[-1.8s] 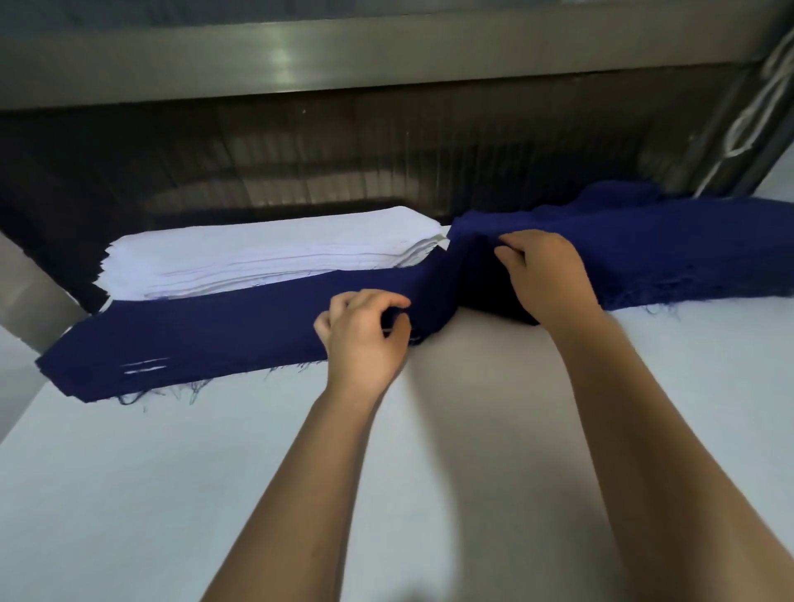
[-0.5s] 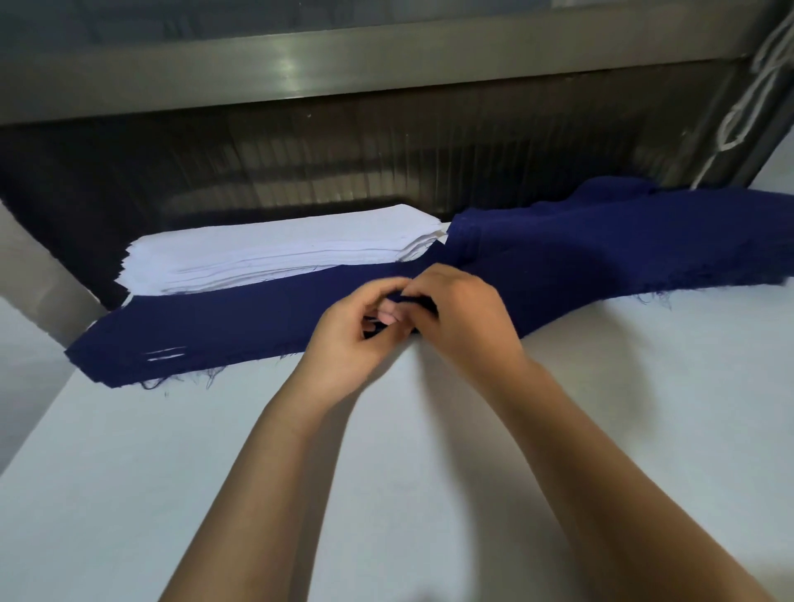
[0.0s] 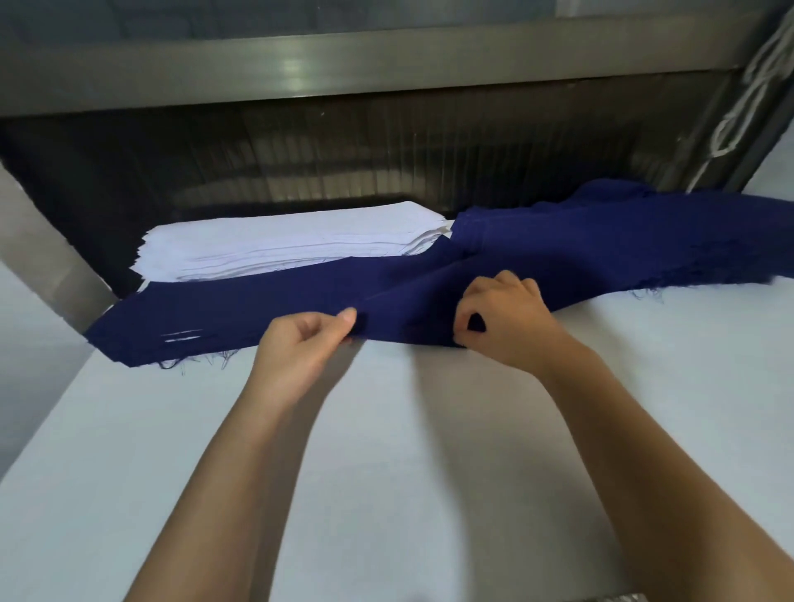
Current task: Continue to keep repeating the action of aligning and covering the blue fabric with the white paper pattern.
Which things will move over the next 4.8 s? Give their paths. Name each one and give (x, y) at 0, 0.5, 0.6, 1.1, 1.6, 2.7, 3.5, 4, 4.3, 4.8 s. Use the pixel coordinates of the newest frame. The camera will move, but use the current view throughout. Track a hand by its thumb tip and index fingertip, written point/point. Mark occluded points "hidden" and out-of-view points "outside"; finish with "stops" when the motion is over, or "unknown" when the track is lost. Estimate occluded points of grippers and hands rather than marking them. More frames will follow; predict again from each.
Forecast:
blue fabric collar piece: (527, 279) (448, 324) (443, 325) (394, 363) (383, 367) (378, 381) stops
left hand: (353, 310)/(359, 329) (260, 373)/(278, 364) (279, 369)/(288, 352) (274, 360)/(240, 355) (270, 363)/(225, 348) (252, 229)/(233, 222) (254, 257)/(242, 233) (256, 258)/(248, 243) (254, 258)/(246, 244) (249, 251)/(252, 255)
right hand: (453, 328)/(450, 326) (421, 348)/(412, 340) (419, 352)/(407, 344) (422, 356)/(409, 346) (442, 341)/(433, 337) (378, 233)/(392, 208) (383, 248)/(386, 215) (390, 250)/(384, 221) (390, 254)/(385, 234) (391, 253)/(382, 244)

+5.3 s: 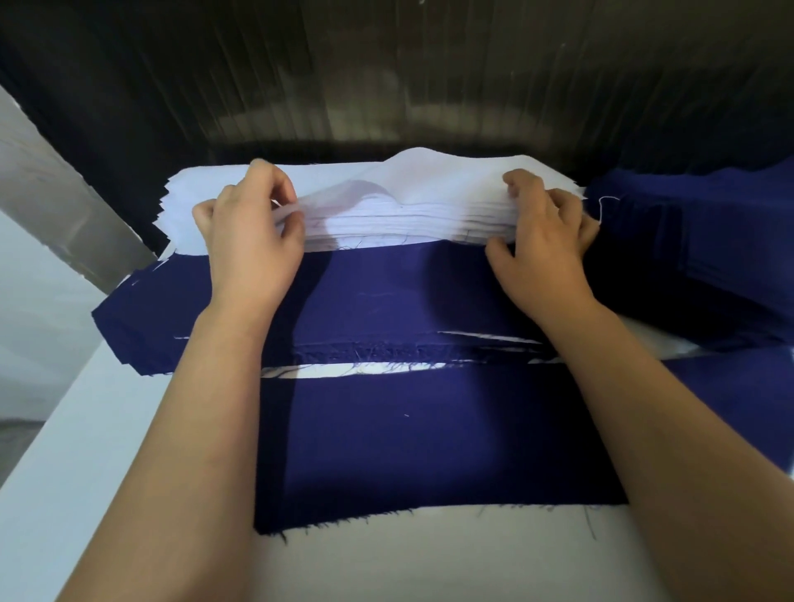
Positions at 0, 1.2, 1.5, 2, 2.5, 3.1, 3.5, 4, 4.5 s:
white paper pattern: (378, 182) (371, 174) (394, 165) (437, 226) (457, 359) (478, 434) (472, 419) (485, 425) (487, 428)
left hand: (287, 211)/(288, 197) (319, 197)/(325, 198) (300, 197)/(306, 190) (292, 271)/(303, 261) (275, 396)/(288, 390) (233, 397)/(249, 398) (241, 420)/(263, 428) (229, 426)/(254, 423) (241, 442)/(281, 436)
right hand: (501, 233)/(505, 176) (427, 160)/(421, 129) (517, 146)/(507, 118) (607, 181)/(588, 156) (701, 357)/(671, 336) outside/(775, 361) (737, 405)/(715, 372) (751, 412)/(730, 396) (764, 425)/(721, 399)

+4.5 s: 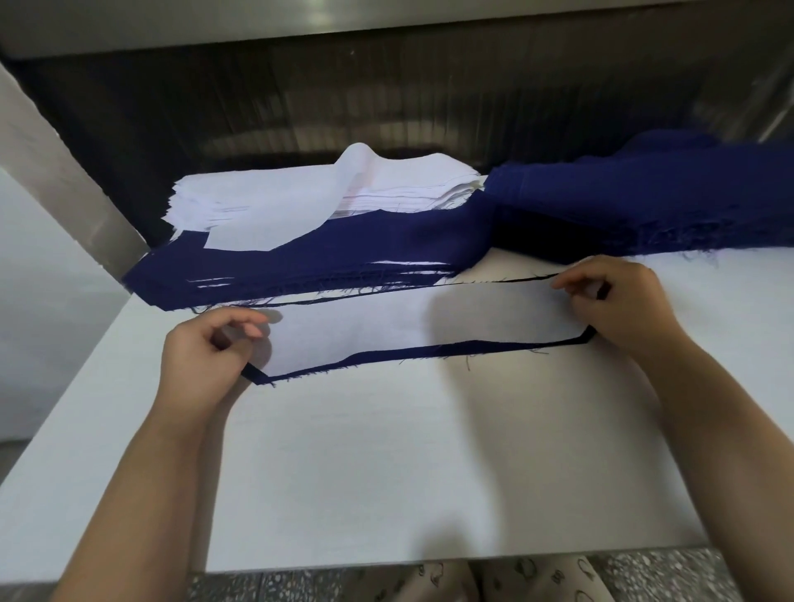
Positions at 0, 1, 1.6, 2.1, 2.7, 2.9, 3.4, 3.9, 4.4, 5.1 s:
left hand: (242, 345)/(270, 328) (233, 340)/(257, 320) (233, 339)/(254, 318) (240, 334)/(251, 317) (233, 324)/(251, 313) (248, 292)/(258, 282) (302, 237)/(300, 232) (302, 243)/(286, 226) (274, 238)/(278, 236) (260, 231)/(263, 226)
right hand: (580, 298)/(553, 284) (580, 299)/(553, 287) (581, 298)/(558, 287) (552, 301)/(541, 289) (547, 292)/(532, 282) (502, 267)/(485, 258) (428, 213)/(411, 204) (418, 206)/(407, 202) (419, 200)/(415, 207) (420, 217)/(404, 204)

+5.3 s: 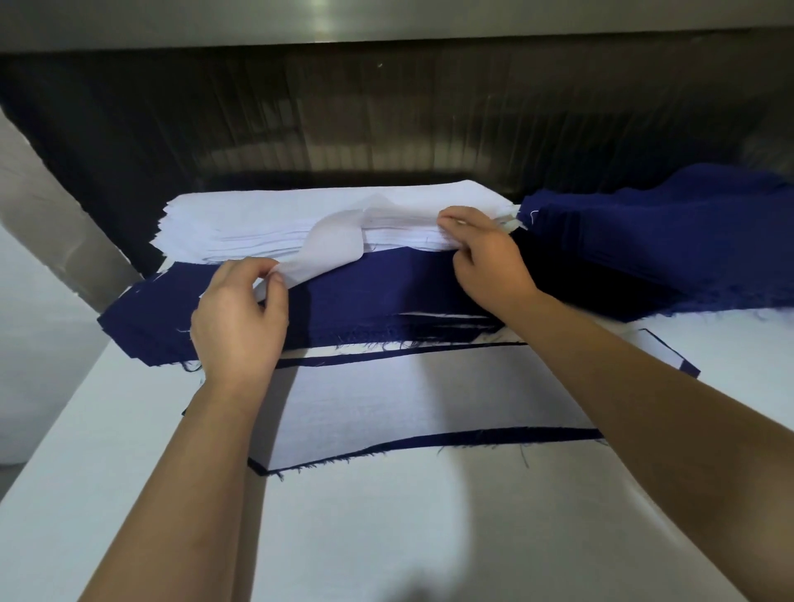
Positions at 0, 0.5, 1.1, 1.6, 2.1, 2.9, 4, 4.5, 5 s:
white paper pattern: (360, 226) (409, 271) (404, 341) (405, 348) (420, 345) (432, 345) (445, 364) (440, 389) (444, 388)
left hand: (268, 270)/(271, 264) (289, 299)/(303, 320) (246, 340)/(261, 331) (245, 364)/(263, 343) (238, 364)/(236, 322) (222, 356)/(220, 316) (238, 363)/(234, 344) (238, 383)/(248, 363) (250, 388)/(260, 374)
right hand: (467, 247)/(440, 223) (537, 242)/(516, 218) (569, 341)/(541, 324) (563, 304)/(568, 243) (577, 301)/(626, 229) (608, 297)/(621, 293) (656, 315)/(678, 267) (631, 341)/(606, 336) (647, 331)/(622, 333)

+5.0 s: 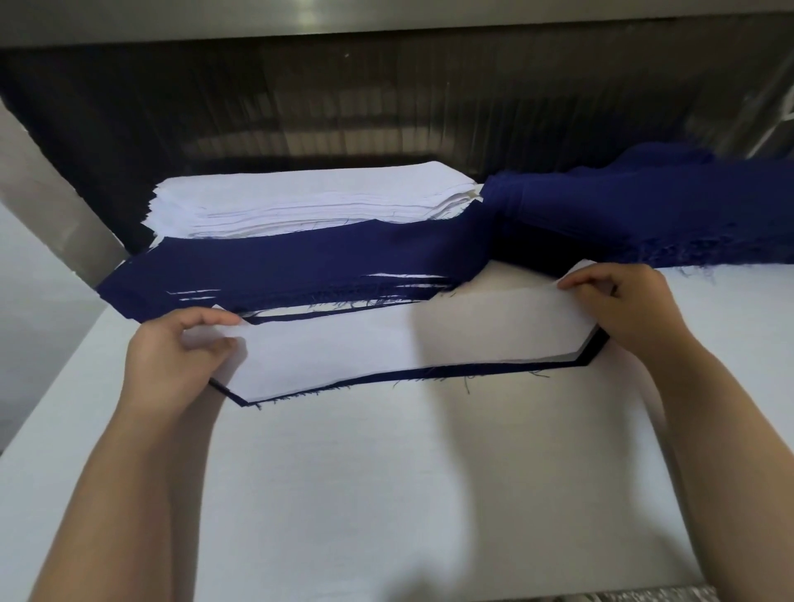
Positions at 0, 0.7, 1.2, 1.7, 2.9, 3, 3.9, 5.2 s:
white paper pattern: (402, 335) (402, 341) (403, 341) (402, 338) (462, 358) stops
blue fabric collar piece: (654, 200) (654, 200) (654, 200) (654, 200) (654, 199) (653, 200) (664, 196) (516, 277)
left hand: (232, 339)/(240, 324) (236, 343)/(241, 327) (234, 345)/(243, 325) (222, 345)/(246, 323) (272, 325)/(291, 318) (272, 325)/(291, 320) (277, 321)/(292, 308) (334, 330)/(319, 298)
right hand: (579, 284)/(558, 286) (564, 301)/(558, 296) (565, 297)/(557, 291) (589, 269)/(577, 254) (563, 198)/(572, 191) (554, 197)/(567, 191) (541, 173)/(539, 176) (588, 266)/(650, 226)

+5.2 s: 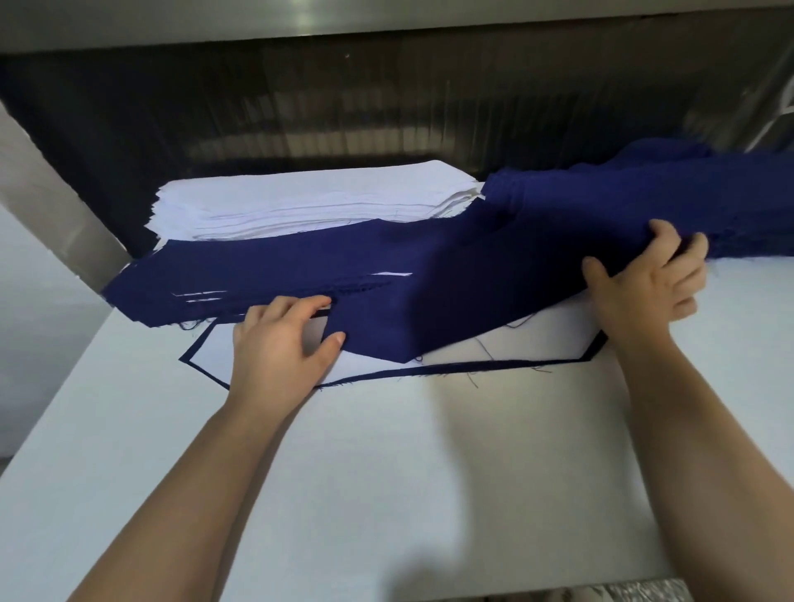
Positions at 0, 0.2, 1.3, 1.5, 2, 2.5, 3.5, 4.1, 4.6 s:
blue fabric collar piece: (521, 273) (518, 273) (510, 276) (500, 284) (432, 306) (422, 311) (409, 337) stops
left hand: (340, 329)/(324, 298) (343, 336)/(337, 312) (334, 321)/(345, 315) (342, 312)/(340, 321) (247, 323)/(233, 297) (235, 322)/(232, 297) (199, 318)/(214, 298) (211, 333)/(218, 303) (238, 334)/(209, 303)
right hand: (591, 261)/(652, 221) (596, 259)/(658, 224) (600, 255)/(653, 224) (623, 242)/(663, 214) (570, 272)/(568, 231) (564, 292)/(556, 256) (565, 315)/(561, 303) (577, 310)/(563, 299) (573, 316)/(595, 277)

